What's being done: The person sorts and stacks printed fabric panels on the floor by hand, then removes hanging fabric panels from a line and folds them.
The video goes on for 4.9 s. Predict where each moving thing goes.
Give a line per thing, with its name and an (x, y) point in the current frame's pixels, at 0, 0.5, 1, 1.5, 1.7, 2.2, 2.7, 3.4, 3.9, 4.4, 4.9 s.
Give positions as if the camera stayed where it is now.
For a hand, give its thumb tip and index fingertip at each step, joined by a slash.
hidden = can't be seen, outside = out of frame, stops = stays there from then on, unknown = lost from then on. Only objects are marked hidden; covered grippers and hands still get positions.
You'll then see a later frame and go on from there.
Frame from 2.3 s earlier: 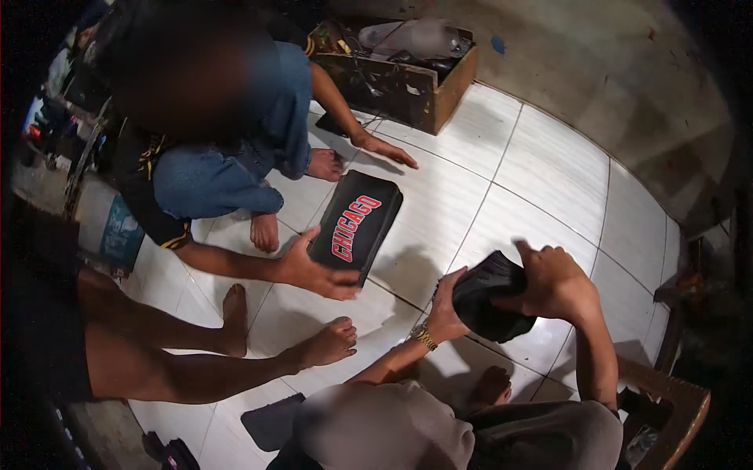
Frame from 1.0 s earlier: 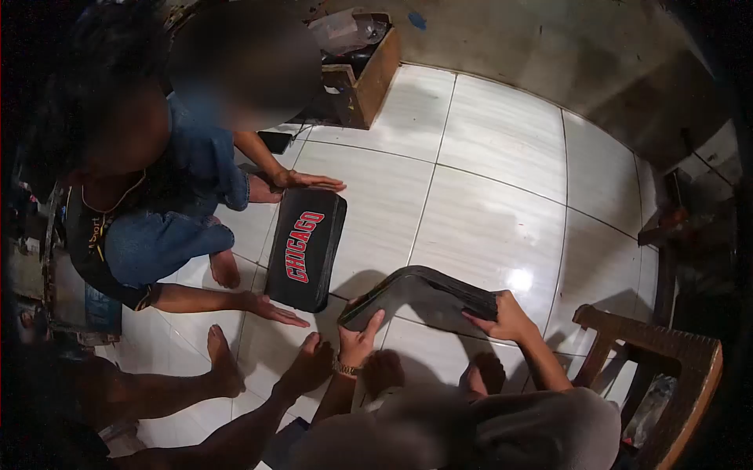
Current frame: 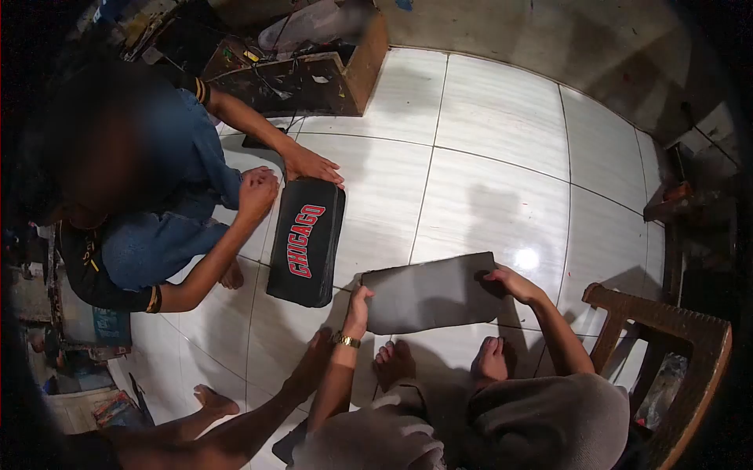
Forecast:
stack of black CHICAGO fabric panels: (429, 294) (428, 283) (430, 282) (433, 284) (434, 283) (433, 285) (433, 286) (434, 285) (443, 264) (435, 275) (430, 275)
left hand: (364, 287)/(374, 289) (365, 287)/(368, 267) (369, 315)/(383, 308) (377, 299)/(363, 283) (389, 297)/(370, 282) (387, 291)/(373, 284) (387, 284)/(371, 280) (395, 280)/(391, 279) (404, 295)/(394, 267) (394, 285)/(388, 273) (374, 292)/(361, 286)
right hand: (485, 273)/(479, 274) (492, 271)/(483, 262) (499, 300)/(491, 291) (499, 264)/(503, 252) (487, 262)/(497, 264) (480, 262)/(495, 264) (484, 262)/(499, 257) (482, 263)/(481, 264) (486, 286)/(494, 255) (492, 277)/(487, 264) (474, 267)/(481, 272)

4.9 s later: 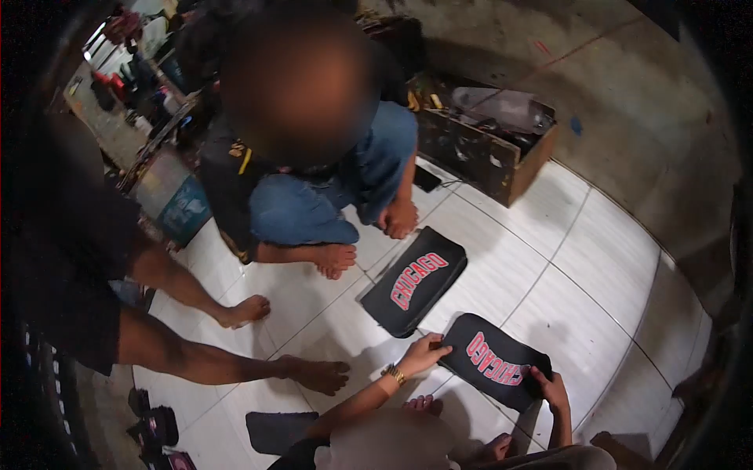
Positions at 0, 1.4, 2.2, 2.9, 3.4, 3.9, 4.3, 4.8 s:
stack of black CHICAGO fabric panels: (281, 431) (282, 432) (281, 433) (327, 421) (377, 407) (376, 401) (371, 391) (366, 383)
left hand: (450, 349)/(440, 340) (288, 437)/(294, 438) (289, 435)/(293, 434) (328, 427)/(336, 427) (378, 430)/(378, 424) (332, 413)/(342, 412) (346, 400)/(345, 397) (346, 401)/(342, 392)
right hand: (534, 369)/(534, 378) (551, 346)/(559, 349) (550, 351)/(556, 355) (419, 399)/(425, 399) (413, 382)/(409, 379) (415, 386)/(417, 372) (403, 383)/(421, 371) (424, 404)/(427, 380)

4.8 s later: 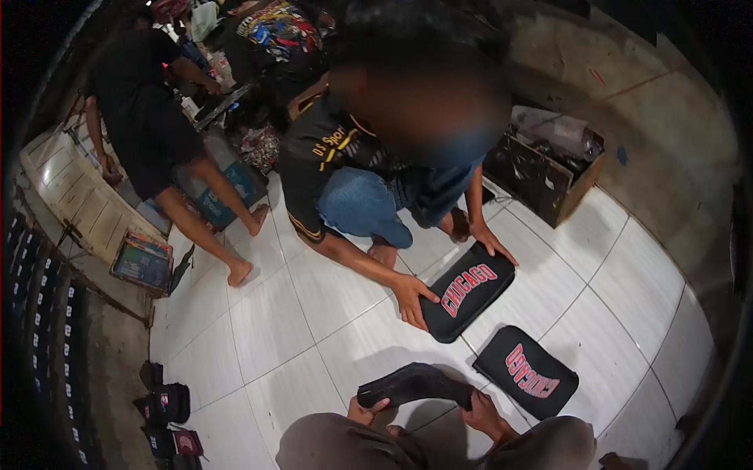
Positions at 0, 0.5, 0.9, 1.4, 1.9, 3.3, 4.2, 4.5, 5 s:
stack of black CHICAGO fabric panels: (415, 383) (415, 374) (414, 380) (410, 403) (407, 393) stops
left hand: (388, 400)/(383, 390) (385, 400)/(384, 392) (380, 397)/(381, 392) (374, 391)/(377, 389) (362, 390)/(363, 375) (372, 397)/(360, 387) (375, 387)/(360, 384) (375, 385)/(368, 380) (377, 396)/(374, 382)
right hand: (461, 409)/(466, 386) (455, 393)/(463, 381) (452, 401)/(458, 387) (446, 389)/(463, 382) (457, 388)/(456, 379) (454, 396)/(462, 391) (448, 396)/(450, 396) (445, 396)/(450, 391) (437, 408)/(447, 392)

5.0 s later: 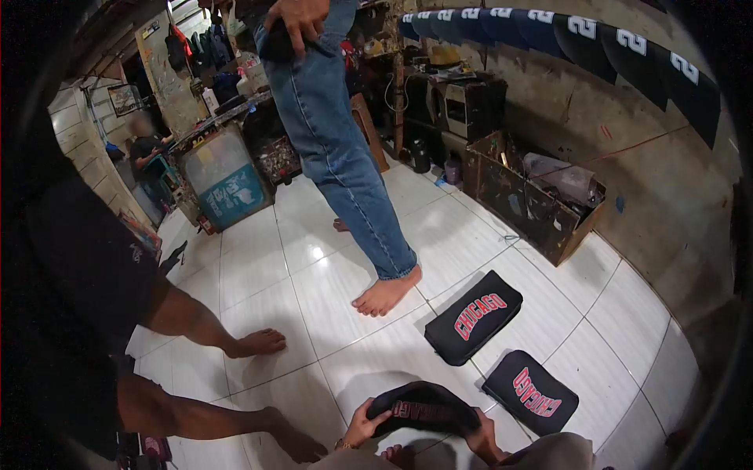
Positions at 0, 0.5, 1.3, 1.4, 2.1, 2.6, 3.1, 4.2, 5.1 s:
stack of black CHICAGO fabric panels: (424, 409) (429, 410) (408, 390) (406, 391) (397, 423) (399, 405) (416, 378) (477, 310) (475, 311)
left hand: (392, 414)/(388, 400) (396, 424)/(398, 403) (412, 412)/(414, 418) (409, 417)/(413, 419) (372, 434)/(377, 427) (356, 419)/(360, 417) (367, 391)/(366, 385) (437, 322)/(423, 316) (496, 340)/(495, 334)
right hand: (455, 424)/(463, 409) (470, 428)/(467, 410) (436, 409)/(429, 414) (437, 416)/(427, 423) (437, 398)/(437, 407) (435, 383)/(439, 382) (467, 360)/(469, 353) (518, 285)/(528, 279) (569, 370)/(585, 365)

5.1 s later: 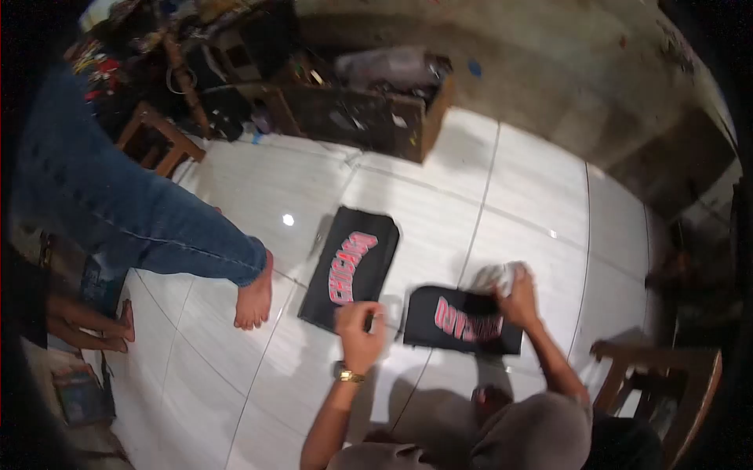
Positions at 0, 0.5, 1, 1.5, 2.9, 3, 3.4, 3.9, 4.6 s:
stack of black CHICAGO fabric panels: (462, 321) (467, 321) (468, 318) (434, 345) (363, 321) (341, 289) (342, 269) (361, 257) (361, 257)
left hand: (379, 309)/(374, 304) (426, 317)/(404, 309) (424, 309)/(411, 296) (418, 397)/(421, 396) (328, 366)/(335, 356) (308, 338)/(317, 326) (313, 315)/(323, 307) (330, 240)/(330, 262) unknown
right hand: (493, 285)/(511, 269) (514, 315)/(521, 329) (515, 324)/(516, 324) (438, 388)/(434, 391) (408, 268)/(406, 267) (382, 239)/(385, 237) (368, 225)/(372, 221) (582, 185)/(575, 188) unknown

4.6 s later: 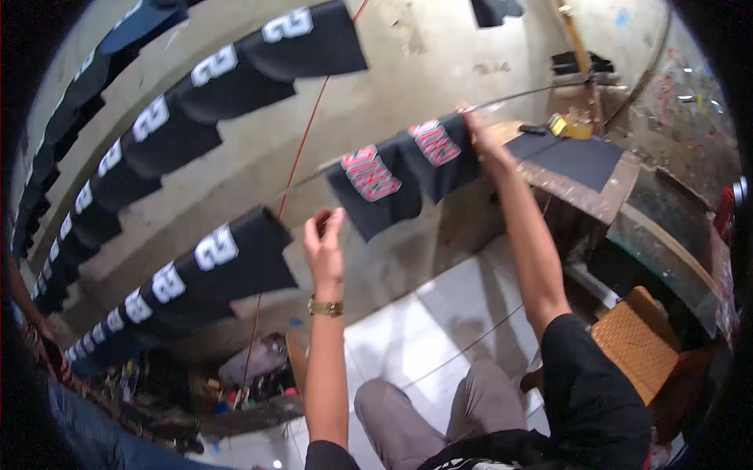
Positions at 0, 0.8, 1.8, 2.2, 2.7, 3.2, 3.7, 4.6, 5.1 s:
black CHICAGO fabric panel: (440, 153) (511, 13) (445, 383) (427, 422) (423, 412) (417, 395) (398, 399) (392, 430) (368, 430)
black CHICAGO fabric panel: (374, 186) (398, 175) (440, 419) (422, 428) hidden hidden hidden hidden hidden
left hand: (336, 213)/(330, 214) (376, 168)/(367, 164) (413, 414)/(419, 409) (384, 419)/(394, 409) (406, 418)/(398, 405) (401, 432)/(401, 424) (368, 433)/(367, 430) (357, 457)/(355, 454) (342, 461)/(334, 457)
right hand: (458, 106)/(447, 116) (517, 17)/(513, 16) (448, 383)/(446, 384) (441, 422)/(447, 425) (431, 375)/(424, 380) (419, 367)/(417, 364) (418, 367)/(416, 364) (403, 407)/(411, 404) (390, 414)/(372, 415)

